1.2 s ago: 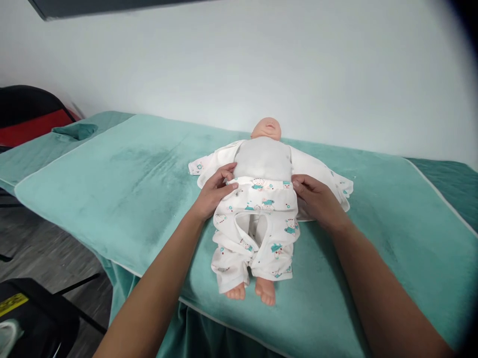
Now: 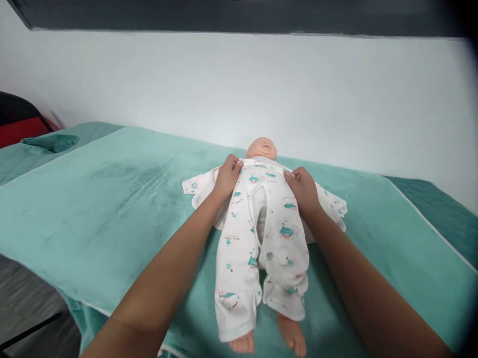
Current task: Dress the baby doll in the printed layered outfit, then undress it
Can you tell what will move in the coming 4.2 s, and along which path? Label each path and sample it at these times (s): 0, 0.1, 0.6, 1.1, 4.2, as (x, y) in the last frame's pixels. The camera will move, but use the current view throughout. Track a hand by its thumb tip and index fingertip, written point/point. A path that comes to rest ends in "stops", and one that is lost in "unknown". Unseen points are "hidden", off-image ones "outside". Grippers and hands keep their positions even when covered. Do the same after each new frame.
white printed baby pants: (262, 237) (265, 237) (265, 237) (266, 230) (258, 225)
left hand: (242, 163)/(240, 168) (242, 164)/(240, 169) (247, 162)/(243, 167) (245, 161)/(251, 162) (245, 196)/(249, 199)
right hand: (285, 174)/(293, 184) (284, 172)/(291, 182) (280, 168)/(283, 174) (279, 167)/(277, 165) (283, 206)/(278, 199)

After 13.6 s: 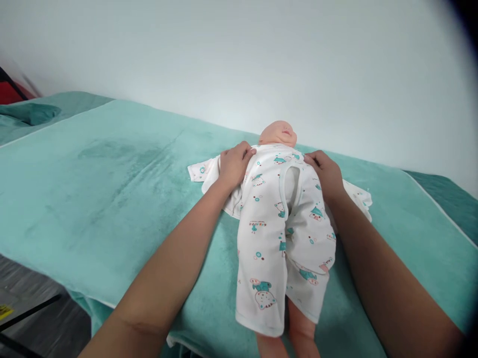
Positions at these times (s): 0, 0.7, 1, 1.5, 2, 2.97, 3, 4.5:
white printed baby pants: (285, 229) (282, 223) (283, 221) (287, 231) (286, 234) (291, 242) (292, 241) (315, 256)
left hand: (254, 149)/(251, 157) (250, 152)/(253, 151) (240, 189)/(245, 182) (249, 327)/(259, 314) (242, 339)/(251, 337) outside outside outside
right hand: (305, 159)/(303, 162) (308, 164)/(302, 160) (322, 216)/(326, 193) (315, 351)/(315, 334) (276, 328)/(279, 334) (315, 333)/(316, 315) (314, 329)/(314, 314) (327, 336)/(333, 350)

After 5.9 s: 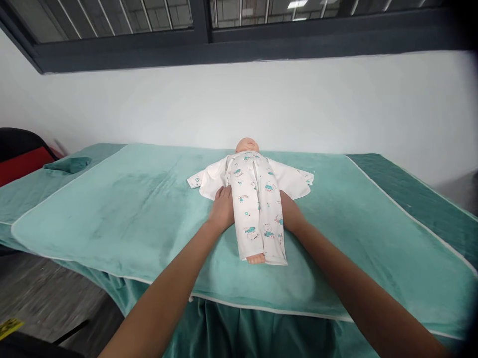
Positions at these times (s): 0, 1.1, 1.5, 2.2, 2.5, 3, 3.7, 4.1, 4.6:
white printed baby shirt: (285, 179) (283, 181) (281, 183) (255, 182) (247, 183) (248, 184) (250, 192) stops
left hand: (239, 203)/(239, 193) (216, 209)/(221, 208) (204, 192)/(200, 193) (205, 191)/(204, 195) (227, 176)/(228, 181) (241, 201)/(241, 197) (240, 150)/(244, 153) (241, 152)/(244, 155) (243, 149)/(244, 151)
right hand: (267, 204)/(265, 203) (285, 206)/(282, 209) (291, 185)/(295, 187) (256, 147)/(254, 151) (245, 157)/(244, 153) (252, 161)/(240, 161) (245, 157)/(250, 159) (246, 156)/(250, 160) (246, 148)/(247, 152)

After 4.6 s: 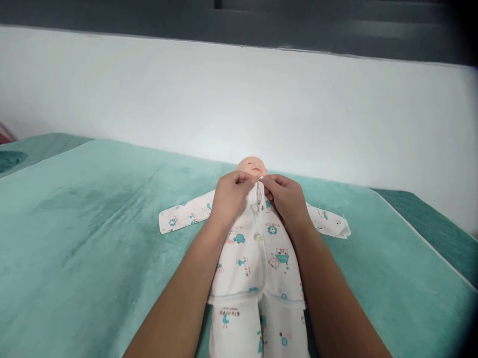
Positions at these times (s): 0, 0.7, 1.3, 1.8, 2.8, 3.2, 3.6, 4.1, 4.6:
left hand: (256, 180)/(257, 184) (259, 181)/(255, 183) (257, 185)/(252, 181) (251, 191)/(254, 183) (265, 212)/(262, 213) (266, 209)/(261, 211) (261, 211)/(260, 209) (261, 217)/(261, 210) (256, 216)/(258, 208)
right hand: (261, 180)/(262, 187) (253, 192)/(255, 188) (247, 203)/(252, 185) (262, 207)/(265, 200) (267, 209)/(268, 216) (267, 210)/(266, 216) (265, 218)/(263, 210) (260, 220)/(261, 213) (263, 221)/(261, 211)

